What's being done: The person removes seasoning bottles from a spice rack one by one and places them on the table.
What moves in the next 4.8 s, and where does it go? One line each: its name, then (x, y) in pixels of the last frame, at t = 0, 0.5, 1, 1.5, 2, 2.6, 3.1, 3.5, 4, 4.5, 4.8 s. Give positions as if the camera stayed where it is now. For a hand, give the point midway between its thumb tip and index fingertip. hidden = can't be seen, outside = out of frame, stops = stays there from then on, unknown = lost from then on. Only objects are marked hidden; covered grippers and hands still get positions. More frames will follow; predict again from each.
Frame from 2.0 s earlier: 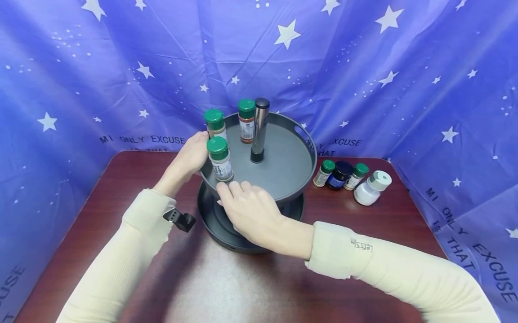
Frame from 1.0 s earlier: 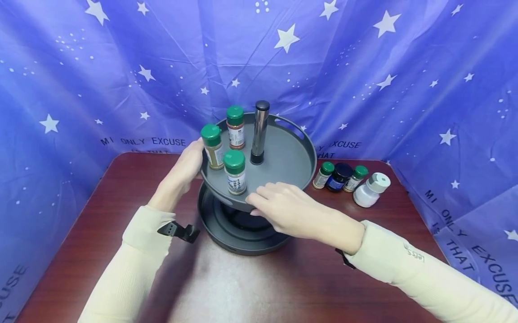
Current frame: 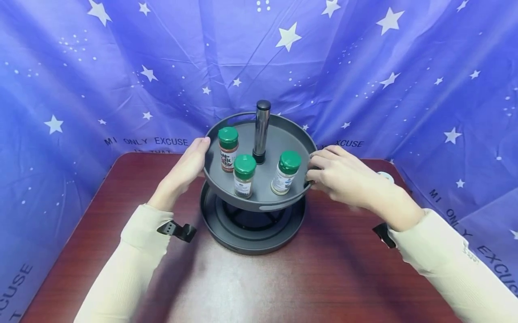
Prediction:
green-capped bottle of pale seasoning: (286, 173) (285, 173) (285, 173) (285, 173) (293, 168) (303, 151) (303, 144) stops
green-capped bottle of tan seasoning: (244, 176) (242, 174) (242, 174) (242, 174) (252, 174) (283, 175) (288, 172) stops
green-capped bottle of red seasoning: (228, 150) (227, 149) (227, 149) (227, 149) (231, 153) (248, 164) stops
left hand: (215, 139) (214, 138) (212, 138) (213, 138) (215, 136) (219, 132) (221, 127) (220, 129) stops
right hand: (315, 186) (285, 211) (243, 207) (226, 191) (244, 195) (286, 202) (294, 202) (292, 201) (304, 189) (319, 151) (313, 135)

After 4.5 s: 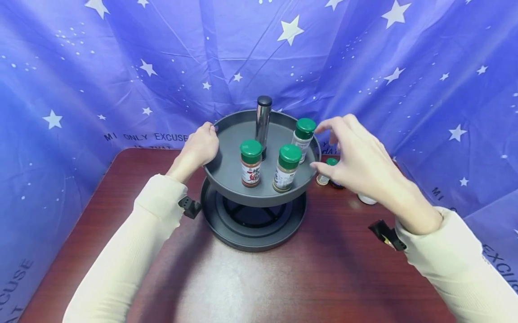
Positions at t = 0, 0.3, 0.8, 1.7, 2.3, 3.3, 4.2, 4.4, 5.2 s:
green-capped bottle of pale seasoning: (302, 139) (302, 139) (302, 139) (302, 139) (301, 141) (345, 120) (375, 129) (377, 132) (380, 150)
right hand: (321, 148) (315, 132) (306, 135) (298, 137) (304, 137) (350, 111) (378, 120) (381, 124) (390, 143)

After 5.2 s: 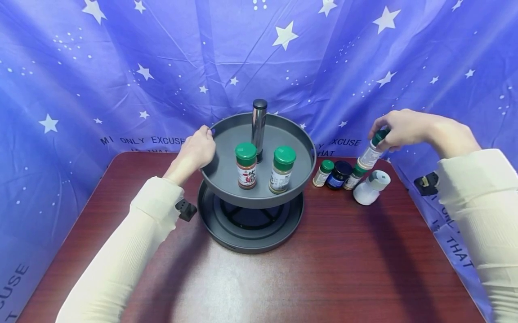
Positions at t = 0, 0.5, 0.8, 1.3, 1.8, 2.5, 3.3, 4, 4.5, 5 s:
green-capped bottle of pale seasoning: (373, 151) (371, 165) (368, 168) (364, 171) (360, 176) (355, 181) (351, 185) stops
right hand: (383, 144) (379, 160) (377, 163) (374, 167) (371, 171) (365, 178) (361, 184) (360, 179) (359, 178) (358, 168)

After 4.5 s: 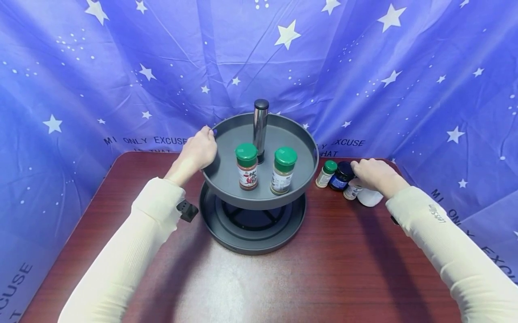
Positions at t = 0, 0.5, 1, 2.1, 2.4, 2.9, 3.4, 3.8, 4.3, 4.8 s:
right hand: (362, 179) (362, 169) (355, 148) (356, 119) (339, 119) (310, 144) (293, 164) (279, 172) (271, 174) (275, 175)

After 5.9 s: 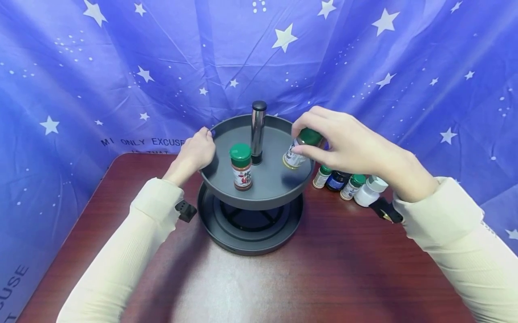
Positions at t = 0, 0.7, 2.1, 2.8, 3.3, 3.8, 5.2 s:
green-capped bottle of tan seasoning: (301, 149) (326, 134) (360, 133) (369, 151) (374, 161) (377, 172) (368, 190)
right hand: (302, 146) (328, 129) (363, 127) (373, 145) (375, 159) (386, 170) (380, 187)

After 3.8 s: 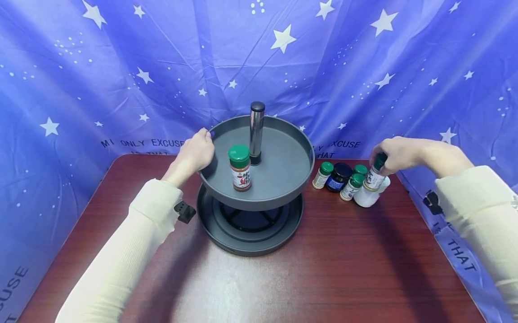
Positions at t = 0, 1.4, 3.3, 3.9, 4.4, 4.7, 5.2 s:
green-capped bottle of tan seasoning: (376, 172) (368, 190) hidden (360, 200) stops
right hand: (385, 170) (379, 188) unknown

